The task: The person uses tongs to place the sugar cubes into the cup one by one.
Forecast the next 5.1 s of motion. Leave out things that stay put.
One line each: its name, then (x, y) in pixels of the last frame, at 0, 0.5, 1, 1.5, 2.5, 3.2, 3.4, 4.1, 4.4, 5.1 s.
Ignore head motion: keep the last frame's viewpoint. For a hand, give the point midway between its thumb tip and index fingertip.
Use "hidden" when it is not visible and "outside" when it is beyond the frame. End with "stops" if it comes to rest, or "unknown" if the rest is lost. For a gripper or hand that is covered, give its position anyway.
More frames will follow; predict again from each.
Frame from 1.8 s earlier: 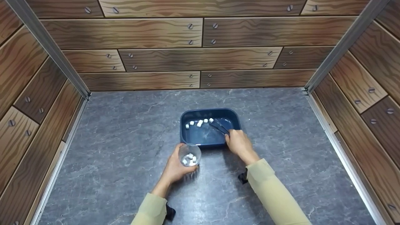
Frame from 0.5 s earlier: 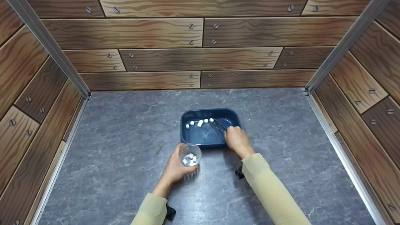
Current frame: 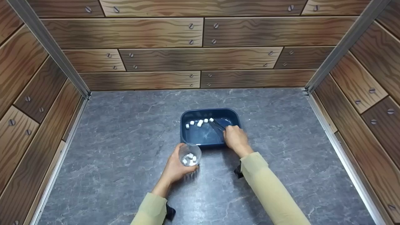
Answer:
black tongs: (219, 126) (219, 126) (220, 125) (221, 127) (217, 130) (208, 151) (206, 158) (212, 137) (209, 136) (205, 135)
white sugar cube: (211, 119) (211, 119) (212, 119) (213, 121) (207, 122) (192, 145) hidden hidden hidden hidden
right hand: (231, 135) (231, 135) (231, 135) (232, 137) (231, 140) (225, 163) (222, 167) (225, 146) (221, 143) (217, 141)

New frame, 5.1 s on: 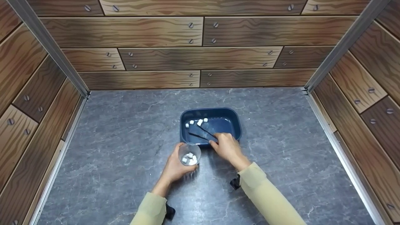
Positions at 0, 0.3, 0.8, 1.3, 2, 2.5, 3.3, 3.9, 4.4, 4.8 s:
black tongs: (205, 134) (202, 134) (199, 130) (198, 130) (197, 129) (198, 129) (201, 131) (203, 130) (205, 129) (206, 129)
white sugar cube: (187, 126) (187, 126) (187, 126) (187, 126) (187, 125) (188, 125) (191, 128) (193, 126) (195, 123) (194, 122)

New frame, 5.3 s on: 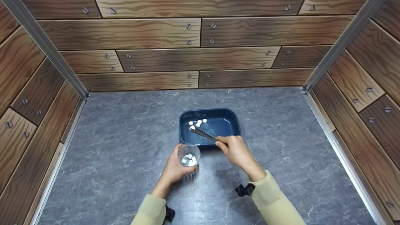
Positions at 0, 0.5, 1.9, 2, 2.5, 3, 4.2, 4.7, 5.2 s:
black tongs: (206, 135) (205, 150) (213, 134) (212, 134) (209, 132) (208, 131) (203, 129) stops
white sugar cube: (193, 128) (188, 145) hidden hidden hidden hidden hidden hidden hidden
right hand: (220, 143) (221, 160) (224, 143) (224, 141) (221, 141) (220, 140) (216, 138) stops

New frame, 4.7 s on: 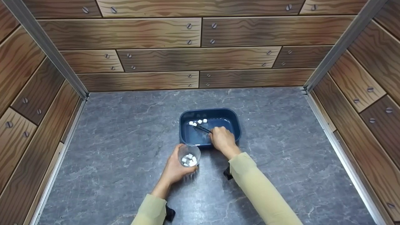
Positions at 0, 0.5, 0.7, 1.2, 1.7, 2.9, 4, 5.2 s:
black tongs: (203, 129) (203, 129) (203, 129) (206, 131) (210, 133) (206, 152) (215, 141) (208, 132)
white sugar cube: (194, 124) (195, 124) (195, 124) (197, 126) (200, 126) (190, 147) hidden hidden
right hand: (217, 138) (217, 138) (217, 138) (219, 139) (223, 142) (224, 164) (227, 150) (221, 137)

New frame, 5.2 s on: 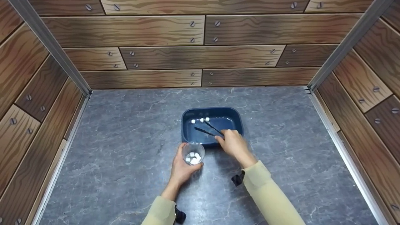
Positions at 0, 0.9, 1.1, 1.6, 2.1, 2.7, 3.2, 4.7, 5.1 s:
black tongs: (211, 131) (206, 127) (205, 127) (203, 126) (203, 126) (203, 125) (203, 126) (209, 129) (211, 135)
right hand: (223, 136) (218, 135) (217, 135) (216, 134) (215, 133) (216, 133) (217, 134) (223, 140) (227, 145)

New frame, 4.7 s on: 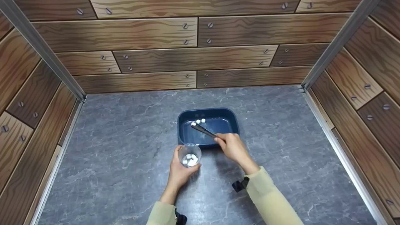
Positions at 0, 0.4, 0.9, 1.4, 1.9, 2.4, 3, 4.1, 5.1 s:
black tongs: (205, 131) (207, 136) (205, 149) (212, 146) (216, 135) (213, 130) (209, 127) stops
white sugar cube: (193, 124) (193, 129) (190, 143) hidden hidden hidden hidden hidden hidden
right hand: (219, 141) (223, 146) (222, 159) (224, 154) (228, 145) (226, 136) (220, 133) stops

